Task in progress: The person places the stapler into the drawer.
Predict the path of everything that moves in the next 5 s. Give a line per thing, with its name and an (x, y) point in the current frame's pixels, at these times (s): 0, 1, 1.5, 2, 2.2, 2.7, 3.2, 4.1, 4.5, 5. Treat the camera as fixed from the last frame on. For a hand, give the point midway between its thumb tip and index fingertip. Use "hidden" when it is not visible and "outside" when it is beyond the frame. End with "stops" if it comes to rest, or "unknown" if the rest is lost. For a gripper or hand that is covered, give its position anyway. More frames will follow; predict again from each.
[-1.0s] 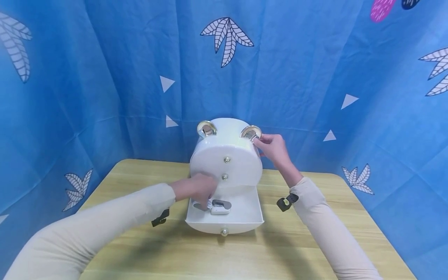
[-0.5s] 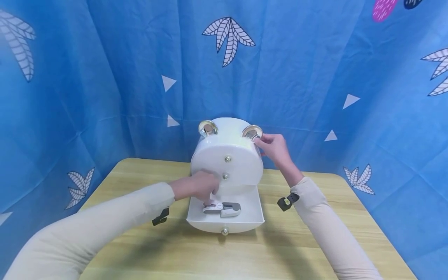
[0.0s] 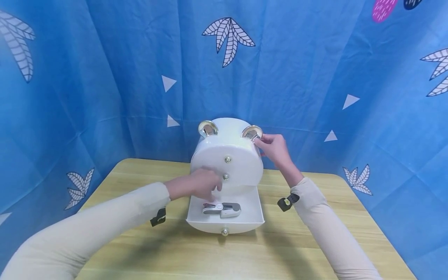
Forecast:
left hand: (215, 197) (221, 248) (223, 242) (225, 238) (226, 234) (225, 232) (224, 233) (220, 240) (225, 232) (224, 227)

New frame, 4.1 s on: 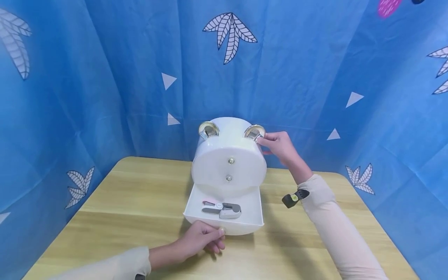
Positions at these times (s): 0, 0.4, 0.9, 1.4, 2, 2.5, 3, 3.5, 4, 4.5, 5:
small white and gray stapler: (222, 209) (224, 204) (224, 201) (224, 198) (225, 192) (225, 190) hidden hidden hidden hidden hidden
white drawer with gold knob: (224, 216) (227, 212) (227, 208) (227, 205) (228, 199) (227, 197) (227, 193) stops
left hand: (222, 239) (227, 232) (226, 226) (225, 223) (228, 212) (228, 209) (228, 202) (227, 199) stops

